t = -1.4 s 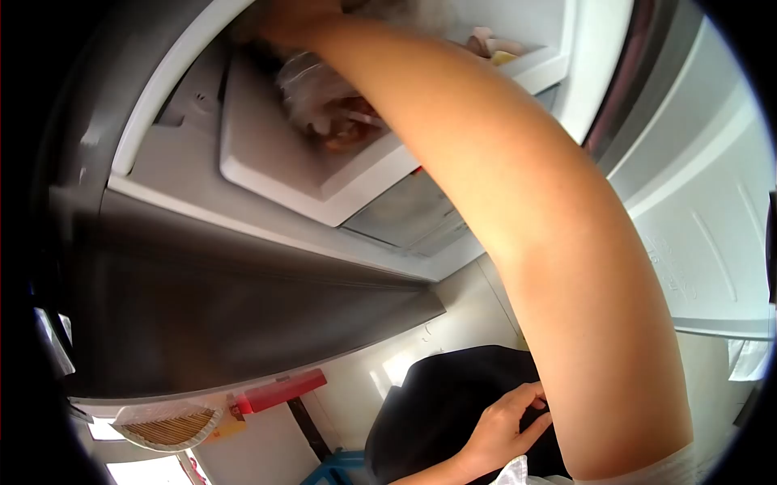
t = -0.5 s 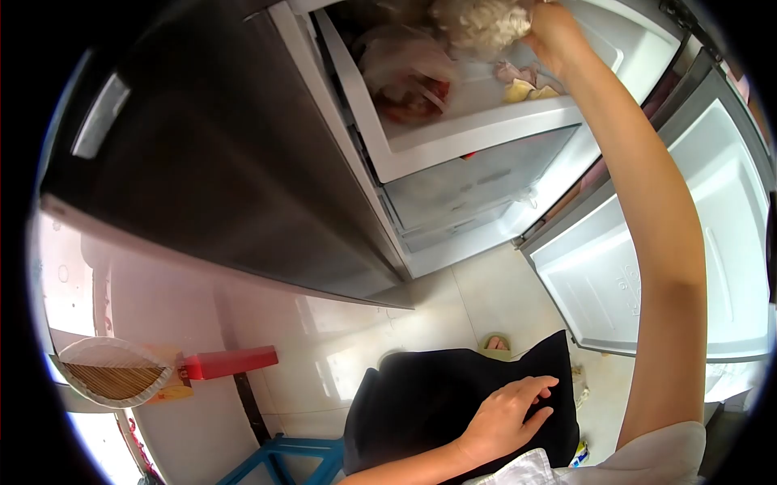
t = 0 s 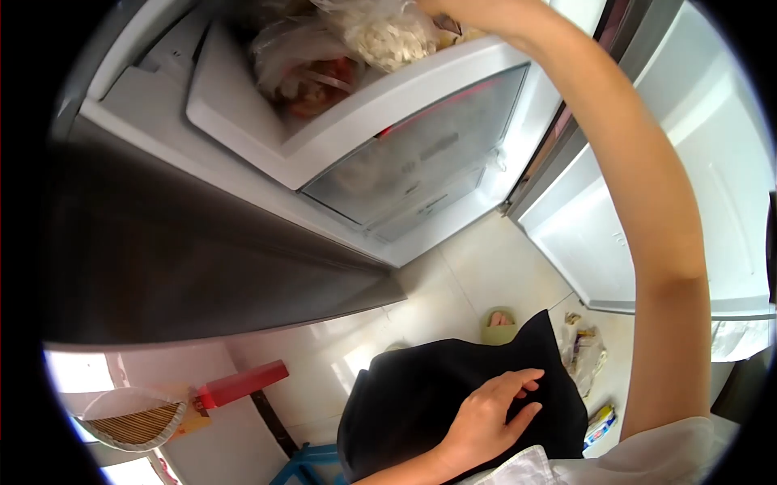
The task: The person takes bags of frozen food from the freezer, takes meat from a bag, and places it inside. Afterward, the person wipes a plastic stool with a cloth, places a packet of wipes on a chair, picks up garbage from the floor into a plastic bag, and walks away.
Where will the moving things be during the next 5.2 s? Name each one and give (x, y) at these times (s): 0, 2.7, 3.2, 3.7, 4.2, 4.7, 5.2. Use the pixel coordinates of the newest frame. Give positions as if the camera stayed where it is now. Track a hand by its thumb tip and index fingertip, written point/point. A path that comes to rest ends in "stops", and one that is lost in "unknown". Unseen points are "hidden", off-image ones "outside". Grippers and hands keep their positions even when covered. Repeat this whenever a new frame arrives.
tan block of frozen meat: hidden hidden (562, 372) (562, 372) (561, 368) (558, 364) (571, 393)
thin plastic bag with green print: hidden hidden (548, 396) (548, 396) (541, 394) (533, 387) (557, 406)
left hand: (536, 405)/(541, 370) (524, 385)/(518, 356) (558, 348)/(549, 322) (530, 339)/(531, 319) (518, 341)/(517, 321) stops
right hand: (411, 11)/(393, 7) (268, 23)/outside (589, 416)/(590, 405) (565, 425)/(564, 421) (560, 371)/(567, 365) (552, 368)/(563, 361) (586, 392)/(565, 387)

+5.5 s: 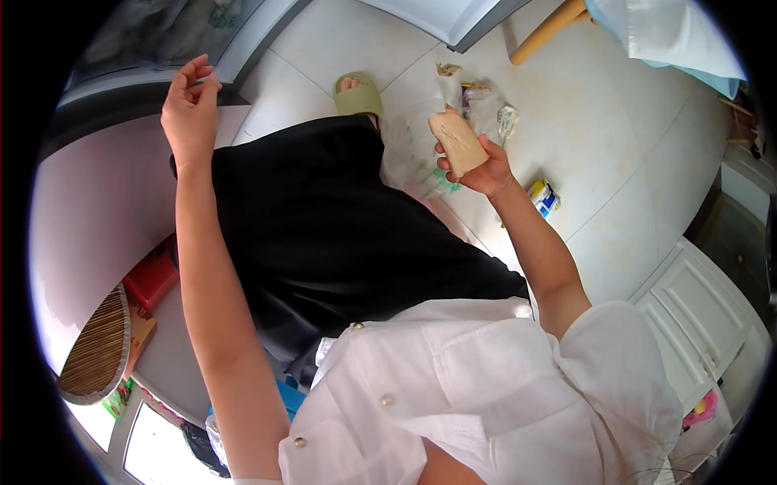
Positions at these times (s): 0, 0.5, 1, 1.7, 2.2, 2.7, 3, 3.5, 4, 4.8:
tan block of frozen meat: (459, 142) (381, 126) (127, 36) hidden hidden hidden hidden hidden hidden hidden
large clear bag of beige frozen food: hidden (234, 439) (234, 439) (234, 439) (234, 439) (234, 439) (234, 439) (234, 439) (235, 441) outside
left hand: (212, 75)/(207, 58) (191, 91)/(180, 76) (152, 76)/(145, 60) (142, 66)/(136, 52) unknown
right hand: (488, 133)/(440, 126) (403, 99)/(366, 116) unknown

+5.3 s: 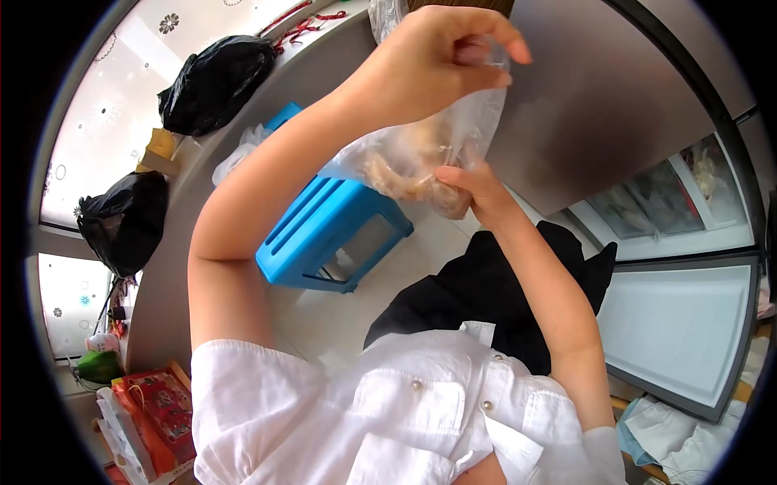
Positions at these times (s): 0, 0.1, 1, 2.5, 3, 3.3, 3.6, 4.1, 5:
large clear bag of beige frozen food: (419, 152) (417, 164) (431, 192) (440, 239) (489, 193) (520, 202) (477, 232) (483, 180) (503, 149)
left hand: (505, 74)/(521, 60) (540, 91)/(558, 49) (386, 47)/(401, 66) (350, 299)/(347, 141) (504, 174)/(497, 133) (511, 239)/(560, 197) (513, 254)/(572, 222) (519, 137)/(498, 128) (521, 79)/(522, 74)
right hand: (442, 169)/(433, 136) (460, 179)/(442, 152) (453, 234)/(438, 205) (504, 266)/(496, 238) (512, 211)/(492, 195) (531, 195)/(501, 181) (514, 197)/(489, 178) (498, 202)/(494, 171) (560, 164)/(510, 154)

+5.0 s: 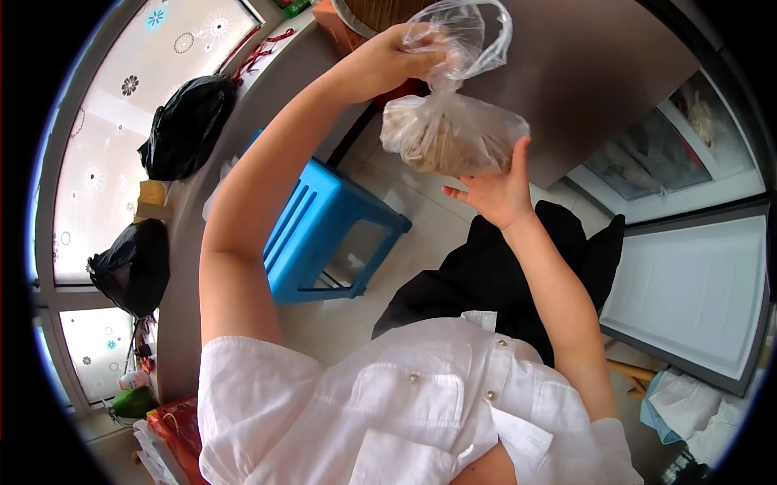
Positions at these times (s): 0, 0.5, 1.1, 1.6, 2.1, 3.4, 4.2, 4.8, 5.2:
large clear bag of beige frozen food: (455, 133) (439, 150) (482, 150) (476, 170) (454, 133) (403, 152) (471, 155) (474, 161) (478, 162)
white cloth: (235, 209) (235, 209) (235, 209) (235, 209) (235, 209) (235, 209) (188, 206) (285, 215) (285, 215)
left hand: (444, 56)/(449, 50) (474, 67)/(467, 55) (503, 92)/(482, 82) (464, 108)/(449, 99) (404, 152)/(417, 138) (388, 153)/(406, 127) (176, 206)/(174, 210) (266, 204)/(232, 191) (240, 209)/(229, 204)
right hand: (522, 136)/(469, 136) (433, 241)/(421, 218) (517, 188)/(477, 155) (513, 190)/(472, 171) (496, 170)/(515, 125) (419, 212)/(478, 128) (500, 206)/(481, 170) (502, 204)/(481, 174) (508, 209)/(486, 176)

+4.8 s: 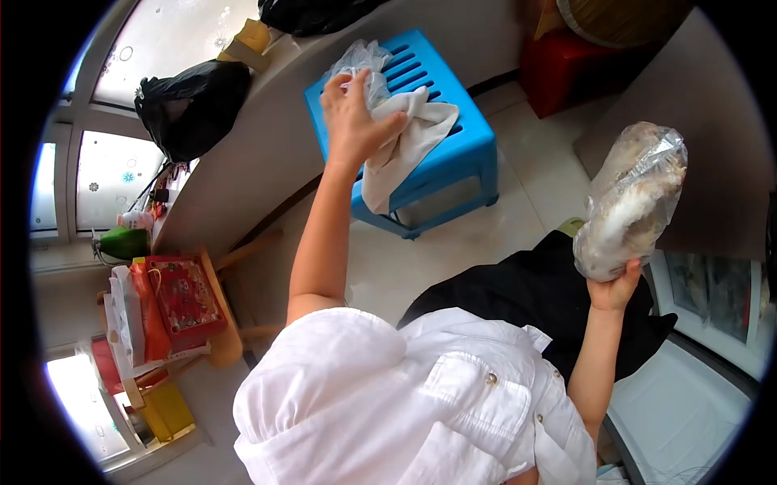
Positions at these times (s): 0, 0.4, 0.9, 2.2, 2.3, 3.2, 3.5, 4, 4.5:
large clear bag of beige frozen food: (631, 202) (635, 207) (654, 219) hidden hidden hidden hidden hidden hidden
small white plastic bag of pink meat: (362, 73) (358, 77) (332, 10) (729, 327) (727, 324) (727, 319) (730, 325) (730, 323) (726, 315)
left hand: (404, 107)/(368, 72) (360, 96)/(346, 85) (303, 36)/(364, 7) (716, 312)/(712, 312) (716, 309)/(711, 312) (711, 304)/(704, 312) stops
right hand: (637, 260)/(624, 216) (641, 268)/(628, 221) (658, 278)/(644, 227) unknown

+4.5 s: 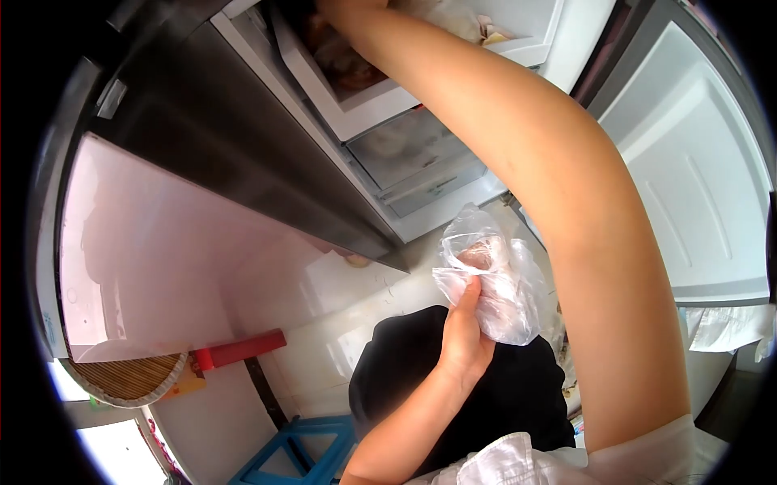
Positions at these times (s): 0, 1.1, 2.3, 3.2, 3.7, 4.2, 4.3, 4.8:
small white plastic bag of pink meat: (490, 276) (488, 279) (484, 277) (475, 258) (468, 244) (509, 255) (515, 252) (526, 241)

